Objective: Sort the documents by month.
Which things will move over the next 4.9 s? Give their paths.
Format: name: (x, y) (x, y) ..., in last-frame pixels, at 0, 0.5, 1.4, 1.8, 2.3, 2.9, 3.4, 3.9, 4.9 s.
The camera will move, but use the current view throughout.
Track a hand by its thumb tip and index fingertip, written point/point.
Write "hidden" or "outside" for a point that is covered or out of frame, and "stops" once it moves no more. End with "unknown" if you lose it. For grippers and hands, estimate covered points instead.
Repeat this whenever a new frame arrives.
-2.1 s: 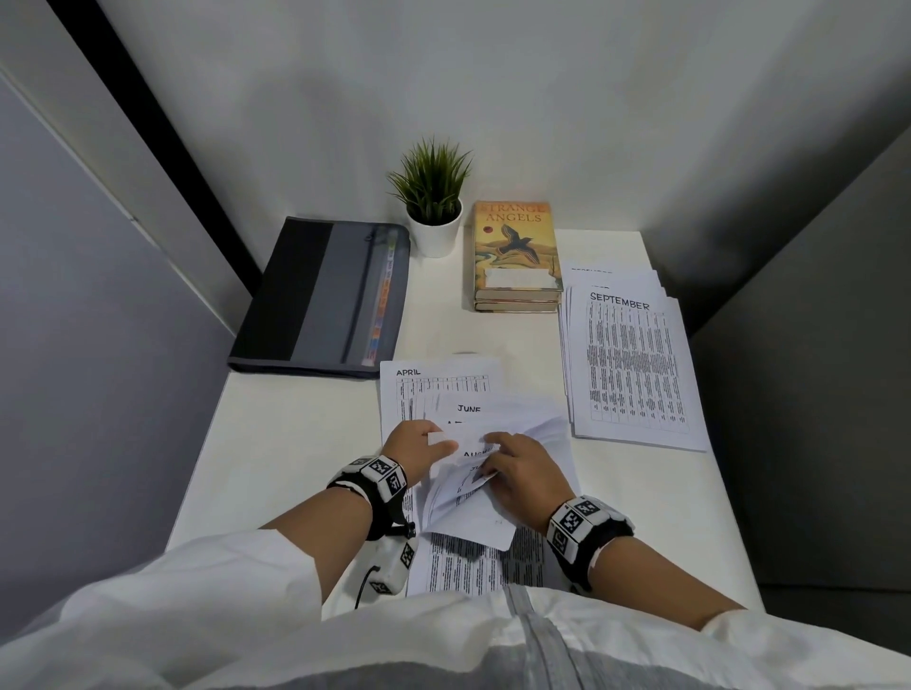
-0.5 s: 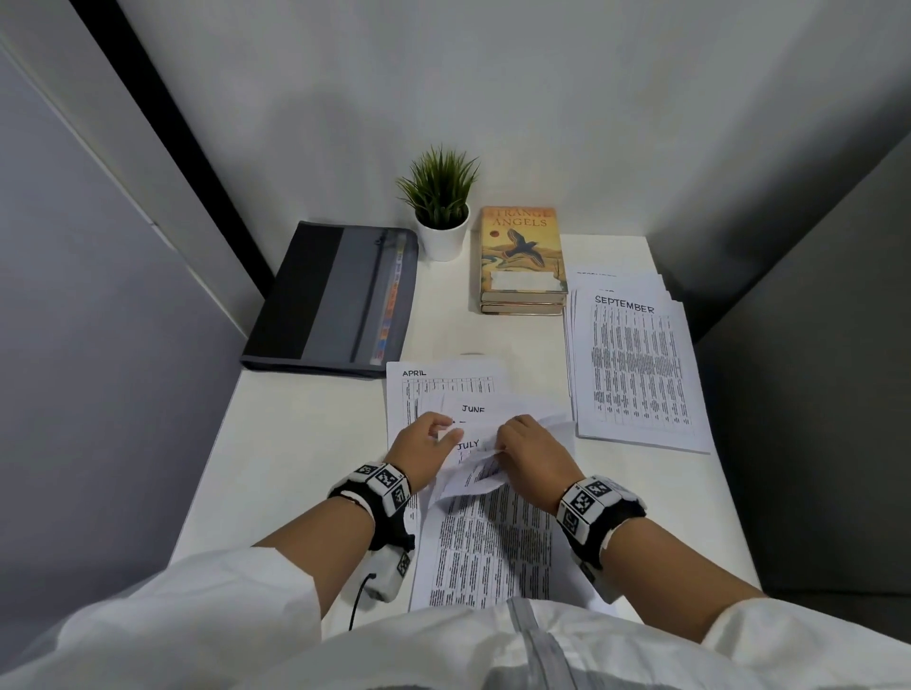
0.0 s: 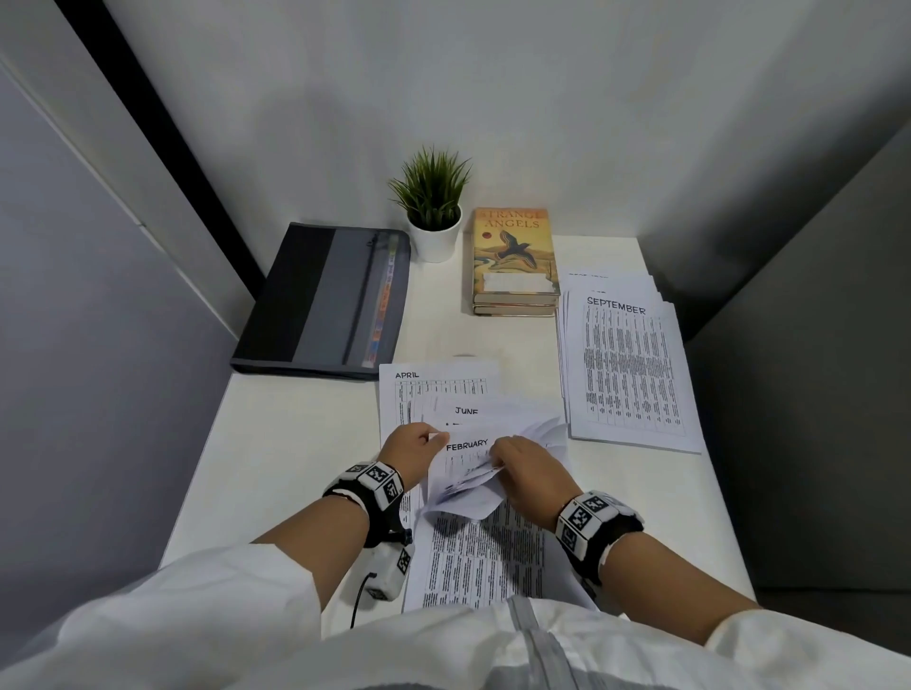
August sheets: hidden hidden hidden hidden hidden hidden (483, 419) (478, 424) (466, 433)
left hand: (446, 435)/(440, 446) (446, 437)/(446, 448) (455, 445)/(444, 448) (452, 431)/(454, 445) (449, 431)/(443, 445) (454, 421)/(441, 434) (456, 414)/(445, 431) (463, 422)/(453, 395) (439, 410)/(445, 402)
right hand: (501, 470)/(498, 467) (496, 468)/(495, 467) (488, 460)/(479, 440) (488, 462)/(483, 452) (487, 460)/(484, 448) (489, 464)/(493, 455) (492, 459)/(490, 450) (488, 456)/(488, 447) (486, 441)/(479, 437)

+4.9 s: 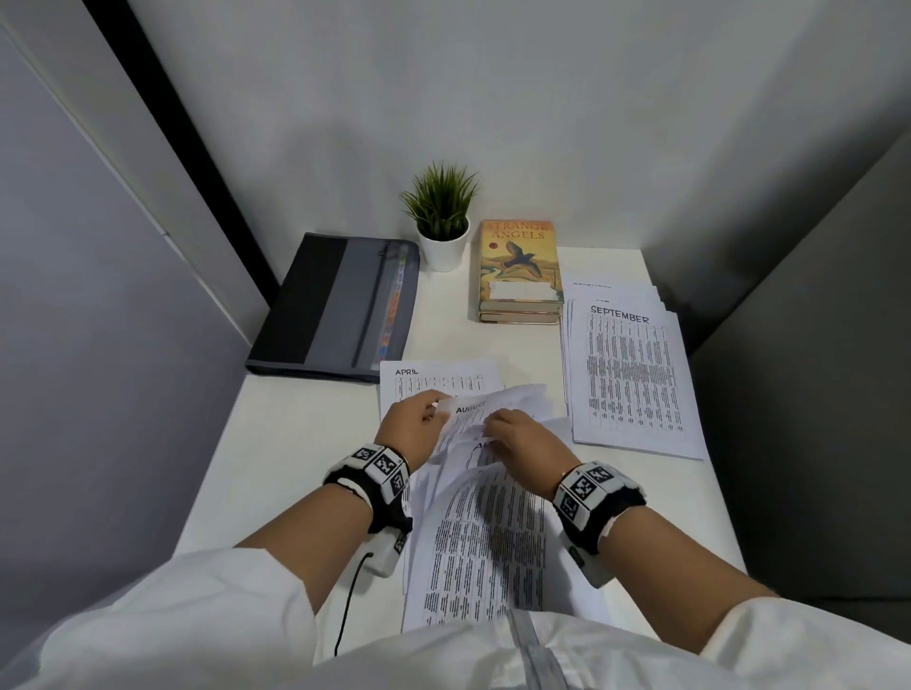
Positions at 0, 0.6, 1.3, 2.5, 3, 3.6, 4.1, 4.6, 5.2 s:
August sheets: (470, 434) (461, 427) (469, 302) (484, 306) (591, 315) (640, 382) stops
left hand: (444, 411)/(450, 403) (443, 358)/(447, 365) (430, 262)/(428, 253) (427, 304)/(416, 290) (491, 412)/(476, 369) (448, 450)/(463, 429) (460, 444)/(443, 441) (431, 452)/(442, 427) (445, 445)/(460, 451)
right hand: (489, 442)/(482, 437) (488, 399)/(485, 399) (510, 230)/(542, 181) (527, 362)/(550, 358) (606, 404)/(608, 415) (645, 461)/(643, 464) (559, 433)/(564, 437) (503, 463)/(503, 465) (493, 473)/(496, 476)

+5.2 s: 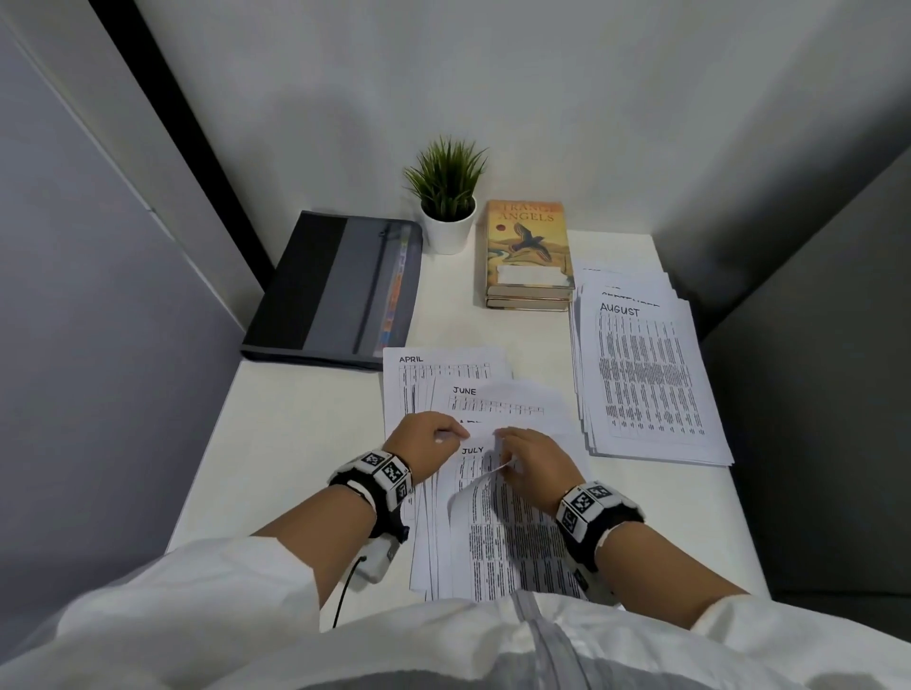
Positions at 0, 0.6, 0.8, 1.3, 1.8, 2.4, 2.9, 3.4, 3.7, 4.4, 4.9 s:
left hand: (452, 435)/(469, 441) (461, 442)/(461, 440) (462, 435)/(457, 439) (457, 429)/(456, 424) (468, 444)/(469, 453) (448, 426)/(444, 439) (443, 421)/(449, 404) (461, 434)/(454, 440) (464, 435)/(456, 440) (460, 435)/(447, 443) (426, 415)/(427, 405)
right hand: (503, 464)/(506, 467) (509, 477)/(508, 470) (515, 477)/(510, 473) (508, 477)/(504, 472) (503, 486)/(502, 479) (508, 460)/(504, 462) (493, 464)/(505, 461) (504, 454)/(496, 433) (509, 454)/(501, 433) (501, 460)/(500, 460) (502, 472)/(498, 466)

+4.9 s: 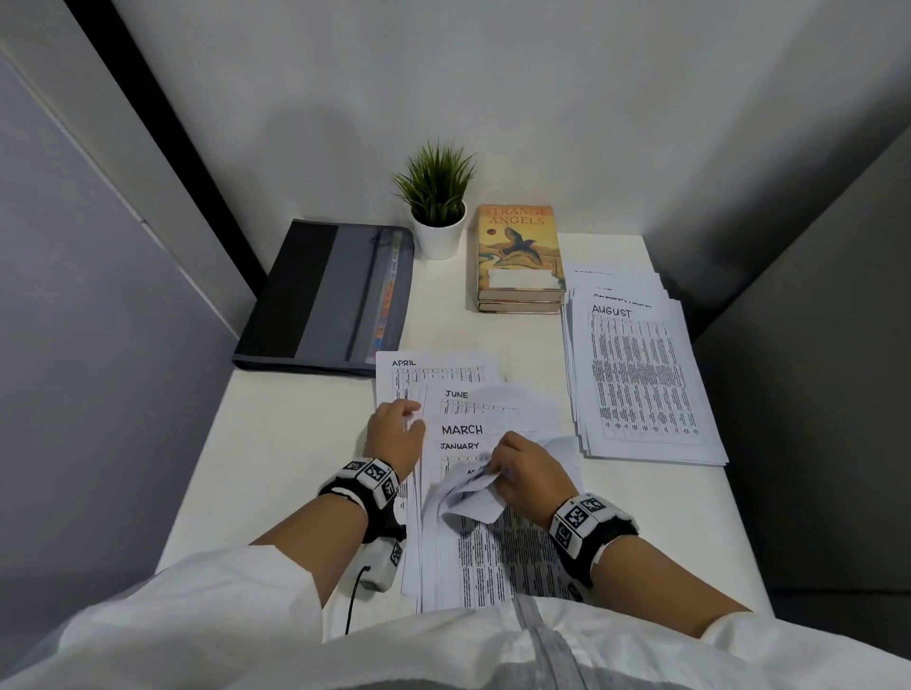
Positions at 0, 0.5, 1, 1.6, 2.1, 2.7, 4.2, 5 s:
left hand: (419, 421)/(420, 411) (448, 440)/(446, 438) (455, 449)/(448, 433) (456, 455)/(448, 440) (453, 409)/(438, 437) (460, 444)/(457, 429) (456, 437)/(456, 440) (467, 435)/(460, 449)
right hand: (495, 476)/(492, 471) (488, 473)/(485, 468) (489, 474)/(486, 469) (489, 475)/(486, 466) (491, 475)/(489, 467) (493, 483)/(487, 476) (489, 452)/(476, 450) (487, 428)/(480, 420)

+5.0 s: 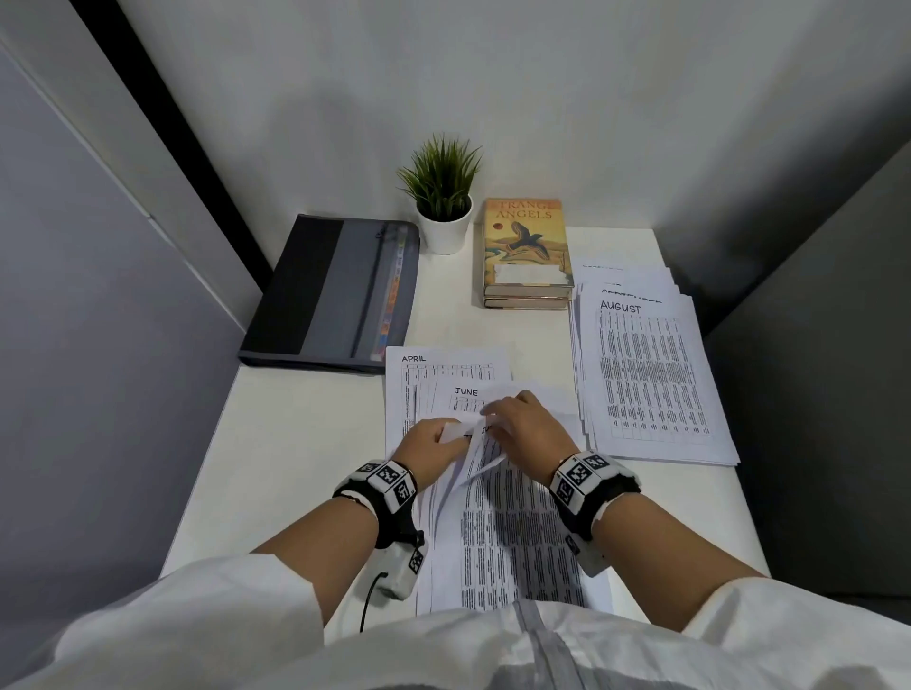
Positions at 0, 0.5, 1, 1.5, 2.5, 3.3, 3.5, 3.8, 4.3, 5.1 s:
left hand: (472, 433)/(465, 447) (449, 429)/(448, 431) (452, 428)/(448, 430) (448, 419)/(433, 440) (454, 428)/(458, 433) (455, 418)/(459, 428) (438, 404)/(417, 390) (455, 411)/(448, 419) (453, 411)/(446, 420) (464, 420)/(461, 420)
right hand: (492, 427)/(485, 418) (495, 453)/(486, 431) (496, 457)/(492, 441) (499, 463)/(496, 452) (494, 460)/(492, 449) (494, 459)/(493, 451) (498, 456)/(494, 451) (494, 438)/(487, 425) (493, 443)/(492, 435) (498, 442)/(491, 438)

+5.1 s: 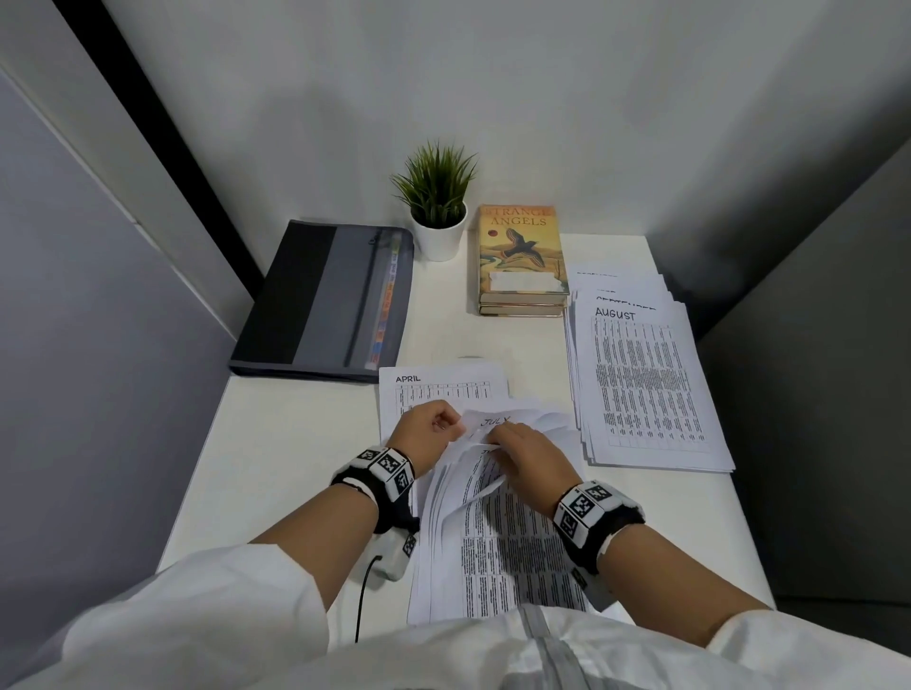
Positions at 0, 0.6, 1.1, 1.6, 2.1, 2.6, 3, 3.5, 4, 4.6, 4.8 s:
July sheets: (478, 438) (464, 425) (479, 387) (486, 305) (506, 351) (494, 343) (506, 318) (500, 309) (490, 286) (655, 397) (656, 395)
left hand: (461, 429)/(459, 430) (437, 400)/(434, 406) (446, 316)/(448, 322) (409, 262)/(405, 251) (436, 336)/(427, 328) (427, 342)/(412, 330) (441, 307)/(435, 296) (443, 321)/(433, 314) (446, 314)/(437, 309) (469, 475)/(479, 423) (468, 473)/(480, 422)
right hand: (496, 452)/(489, 448) (494, 431)/(489, 427) (501, 326)/(501, 326) (560, 281)/(602, 251) (550, 340)/(553, 322) (533, 358)/(535, 346) (545, 315)/(547, 302) (528, 347)/(531, 334) (546, 375)/(560, 387) (675, 469)/(679, 483) (675, 467)/(674, 476)

